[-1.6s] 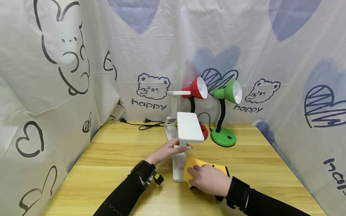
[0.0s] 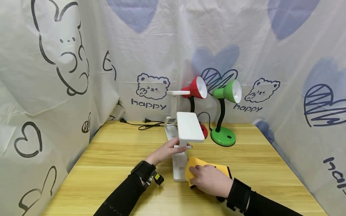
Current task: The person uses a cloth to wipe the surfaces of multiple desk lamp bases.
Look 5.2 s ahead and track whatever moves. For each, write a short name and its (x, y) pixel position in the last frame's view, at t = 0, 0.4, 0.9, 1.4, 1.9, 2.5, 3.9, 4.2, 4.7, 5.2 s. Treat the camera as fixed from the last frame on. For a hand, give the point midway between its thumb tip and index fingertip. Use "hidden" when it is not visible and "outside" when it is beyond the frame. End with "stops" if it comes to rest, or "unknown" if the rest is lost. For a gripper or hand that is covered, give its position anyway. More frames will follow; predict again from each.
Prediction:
yellow cloth with black trim: (207, 165) (192, 163) (190, 164) (196, 165) (194, 163) (186, 160) (187, 189) (187, 161) (188, 161) (191, 159)
right hand: (192, 184) (181, 182) (172, 183) (169, 171) (167, 164) (173, 178) (172, 170) (175, 184) (174, 177) (171, 161)

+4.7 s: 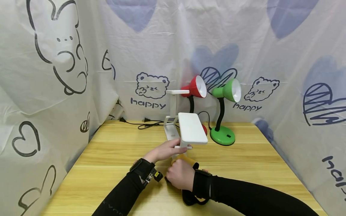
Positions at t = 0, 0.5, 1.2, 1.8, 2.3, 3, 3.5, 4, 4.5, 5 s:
yellow cloth with black trim: (187, 160) (190, 158) (187, 162) (190, 161) (189, 157) (190, 163) (188, 165) (189, 158) (190, 159) (181, 164)
right hand: (173, 177) (171, 160) (175, 180) (174, 172) (170, 159) (174, 179) (175, 182) (172, 162) (173, 164) (177, 184)

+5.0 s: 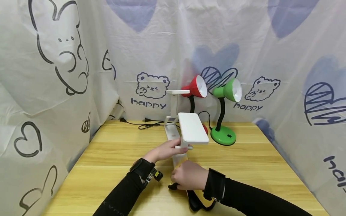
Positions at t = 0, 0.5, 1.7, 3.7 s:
white folding desk lamp: (184, 144) (184, 144) (152, 138) (148, 114)
yellow cloth with black trim: (181, 164) (206, 176) (229, 157) hidden
left hand: (187, 146) (186, 145) (153, 139) unknown
right hand: (177, 184) (197, 160) (239, 146) unknown

